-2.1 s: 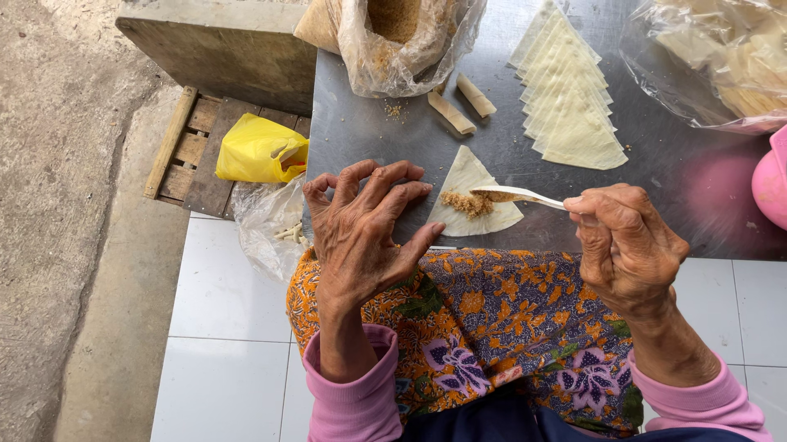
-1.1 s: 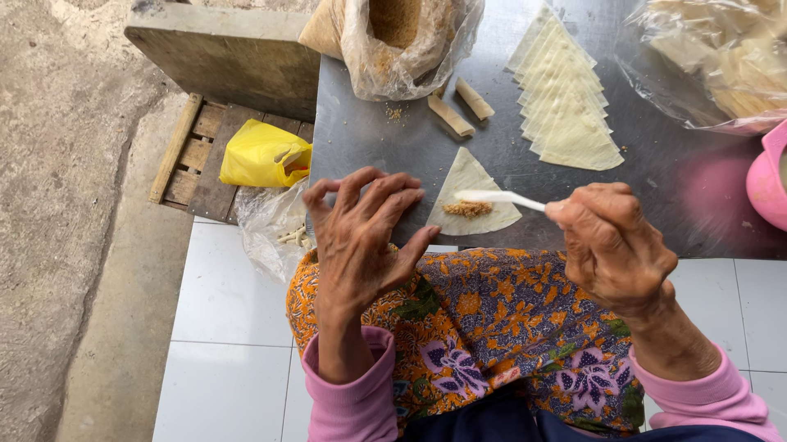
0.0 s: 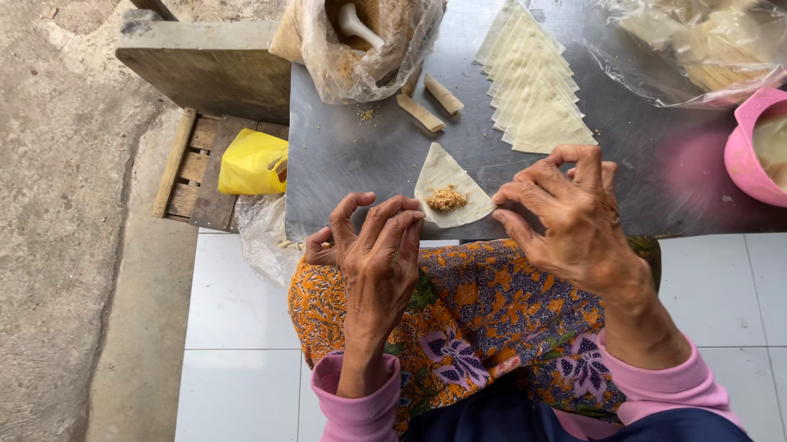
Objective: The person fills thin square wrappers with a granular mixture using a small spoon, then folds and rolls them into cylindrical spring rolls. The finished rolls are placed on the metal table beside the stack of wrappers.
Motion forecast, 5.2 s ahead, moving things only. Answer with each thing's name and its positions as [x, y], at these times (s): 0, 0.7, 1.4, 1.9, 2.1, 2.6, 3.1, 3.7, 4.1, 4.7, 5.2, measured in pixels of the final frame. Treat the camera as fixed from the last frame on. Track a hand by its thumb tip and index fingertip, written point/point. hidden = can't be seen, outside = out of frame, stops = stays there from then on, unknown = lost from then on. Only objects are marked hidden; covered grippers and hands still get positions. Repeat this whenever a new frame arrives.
thin pastry wrapper: [448, 193] [455, 193] [454, 191] [453, 192] [454, 192] [454, 193] [453, 187] [446, 179] [447, 181] [447, 173] [448, 169]
left hand: [419, 222]/[417, 215] [437, 219]/[424, 217] [435, 216]/[418, 203] [436, 219]/[431, 211] [435, 229]/[435, 213] [438, 235]/[443, 221] [434, 219]/[442, 207] [436, 202]/[442, 190] [432, 197]/[436, 188] [440, 197]/[445, 180] [439, 190]/[442, 179]
right hand: [497, 218]/[500, 201] [482, 212]/[493, 202] [482, 215]/[491, 194] [479, 213]/[488, 201] [482, 217]/[478, 203] [470, 228]/[472, 206] [462, 231]/[466, 211] [460, 195]/[459, 182] [459, 191]/[458, 176] [454, 206]/[456, 176] [455, 191]/[459, 172]

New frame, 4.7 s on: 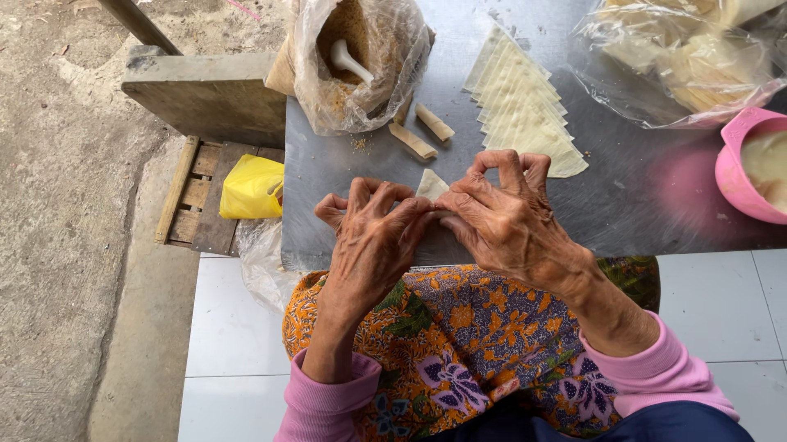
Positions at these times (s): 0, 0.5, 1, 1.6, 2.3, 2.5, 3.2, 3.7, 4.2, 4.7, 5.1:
thin pastry wrapper: [433, 196] [433, 192] [435, 189] [432, 185] [428, 170] [423, 161] [435, 119] [446, 80] stops
left hand: [428, 219]/[431, 203] [426, 212]/[429, 202] [433, 215]/[431, 198] [426, 210]/[429, 196] [383, 201]/[376, 138] [378, 212]/[390, 146] [374, 202]/[368, 134] [452, 212]/[459, 171] [518, 198]/[535, 141] [516, 190]/[526, 160] [506, 191]/[527, 164]
right hand: [443, 227]/[443, 199] [443, 212]/[446, 194] [443, 212]/[447, 193] [441, 203]/[445, 187] [428, 187]/[417, 156] [422, 177]/[408, 137] [443, 115]/[444, 102] [555, 173]/[565, 167] [563, 149]/[568, 139] [563, 149]/[564, 142] [566, 149]/[560, 138]

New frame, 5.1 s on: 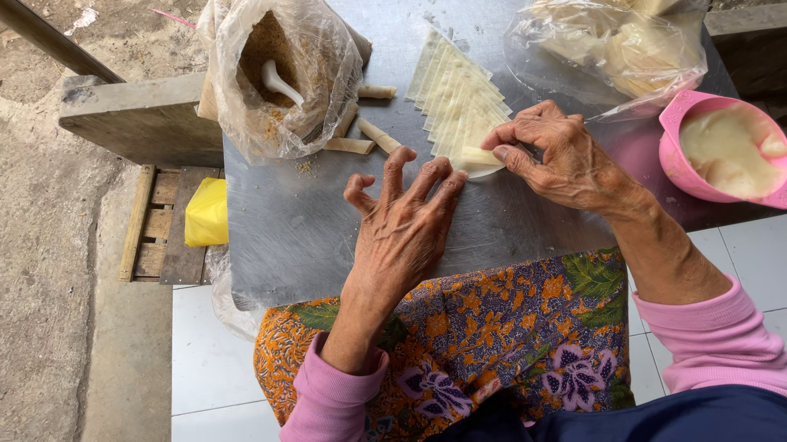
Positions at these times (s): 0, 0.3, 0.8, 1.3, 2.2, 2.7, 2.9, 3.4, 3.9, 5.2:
white plastic spoon: [280, 83] [280, 83] [280, 83] [280, 83] [280, 83] [280, 83] [280, 83] [277, 64] [302, 71] [438, 211]
thin pastry wrapper: [482, 150] [479, 154] [488, 148] [509, 75] [373, 195] [394, 238] stops
left hand: [442, 204]/[459, 175] [444, 204]/[460, 179] [441, 204]/[458, 173] [437, 207]/[461, 177] [340, 248]/[321, 212] [366, 271]/[362, 263] [361, 270]/[358, 260] [360, 269]/[358, 259] [359, 267]/[355, 260] [374, 265]/[353, 253]
right hand: [498, 154]/[492, 143] [488, 156]/[489, 146] [485, 182]/[490, 161] [532, 50]/[540, 55] [377, 202]/[381, 196] [381, 235]/[381, 209] [307, 118]/[315, 105] [277, 72]/[285, 62] [314, 53]/[321, 72] [470, 205]/[470, 201]

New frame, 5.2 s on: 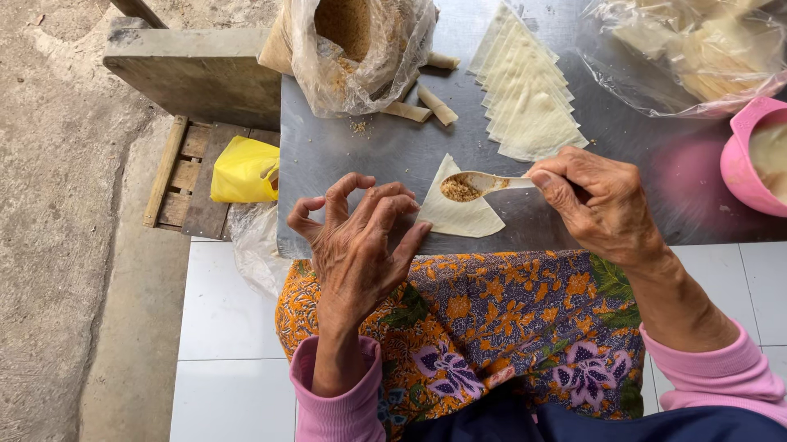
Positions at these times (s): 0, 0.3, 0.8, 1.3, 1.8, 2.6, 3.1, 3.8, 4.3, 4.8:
white plastic spoon: [492, 183] [489, 188] [490, 198] [493, 187] [358, 32] [363, 57] stops
thin pastry wrapper: [457, 207] [457, 207] [457, 207] [457, 207] [457, 207] [463, 200] [462, 195] [461, 198] [464, 193] [464, 190]
left hand: [430, 224]/[411, 209] [430, 233]/[417, 207] [429, 230]/[416, 208] [425, 224]/[411, 206] [419, 226]/[413, 211] [435, 220]/[433, 212] [446, 222]/[444, 207] [444, 230]/[450, 219] [460, 238]/[449, 218] [447, 201]/[453, 189]
right hand: [534, 177]/[533, 173] [531, 189]/[536, 181] [528, 215]/[532, 203] [530, 213]/[531, 198] [380, 48]/[373, 19] [499, 220]/[508, 210] [485, 222]/[484, 207] [476, 238]/[475, 218] [474, 223]/[481, 210] [472, 199]/[475, 188]

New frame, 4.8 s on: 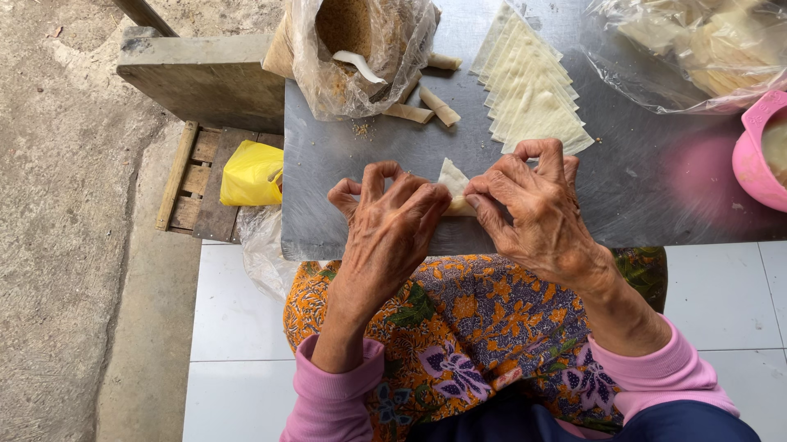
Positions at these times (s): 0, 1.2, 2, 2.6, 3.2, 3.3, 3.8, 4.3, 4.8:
thin pastry wrapper: [456, 196] [447, 187] [450, 187] [443, 186] [445, 158] [442, 156] [427, 97] stops
thin pastry wrapper: [547, 128] [547, 128] [547, 128] [547, 128] [547, 128] [547, 128] [547, 128] [539, 122] [570, 27]
left hand: [440, 207]/[446, 195] [441, 208]/[445, 192] [445, 209]/[444, 198] [418, 195]/[415, 146] [390, 198]/[369, 132] [392, 200]/[369, 134] [393, 198]/[371, 130] [486, 199]/[495, 147] [515, 175]/[518, 133]
right hand: [467, 205]/[469, 193] [460, 210]/[459, 190] [458, 203]/[463, 188] [458, 208]/[453, 181] [440, 180]/[444, 140] [439, 167]/[448, 149] [491, 109]/[491, 90] [559, 137]/[569, 131] outside

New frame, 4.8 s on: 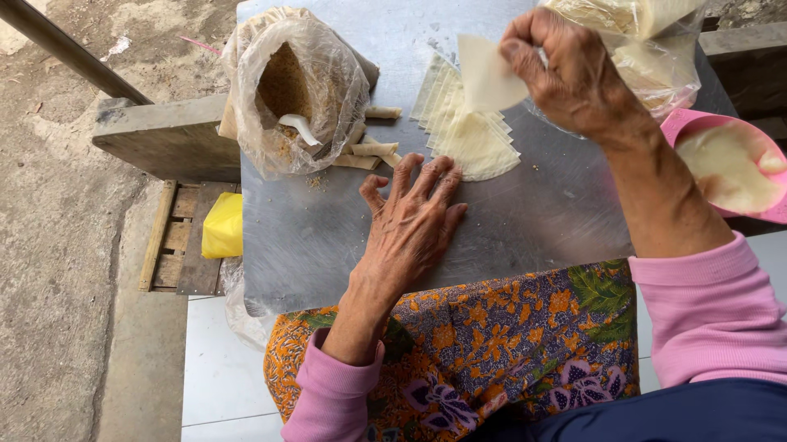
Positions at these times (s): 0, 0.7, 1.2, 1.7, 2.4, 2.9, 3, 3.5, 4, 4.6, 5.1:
white plastic spoon: [300, 128] [300, 128] [293, 124] [313, 92] [436, 172] [454, 209] [453, 214] [457, 204] [296, 89] [304, 115] [304, 115]
thin pastry wrapper: [489, 76] [401, 214] [417, 227] stops
left hand: [459, 211]/[457, 173] [380, 257]/[371, 245] [380, 266]/[377, 258] [383, 267]/[363, 226] [379, 271]/[369, 250] [380, 261]/[368, 247] [377, 260]/[370, 247] [381, 263]/[373, 255] [384, 265]/[370, 252] [378, 254]/[370, 250] [386, 252]/[384, 247]
right hand: [505, 42]/[513, 53] [406, 253]/[402, 242] [296, 148]/[288, 120] [325, 68]/[318, 76] [476, 157]/[464, 162] [488, 204]/[480, 198] [485, 209]/[480, 201] [493, 201]/[488, 198] [308, 90]/[301, 87] [456, 221]/[458, 213] [461, 237]/[466, 228]

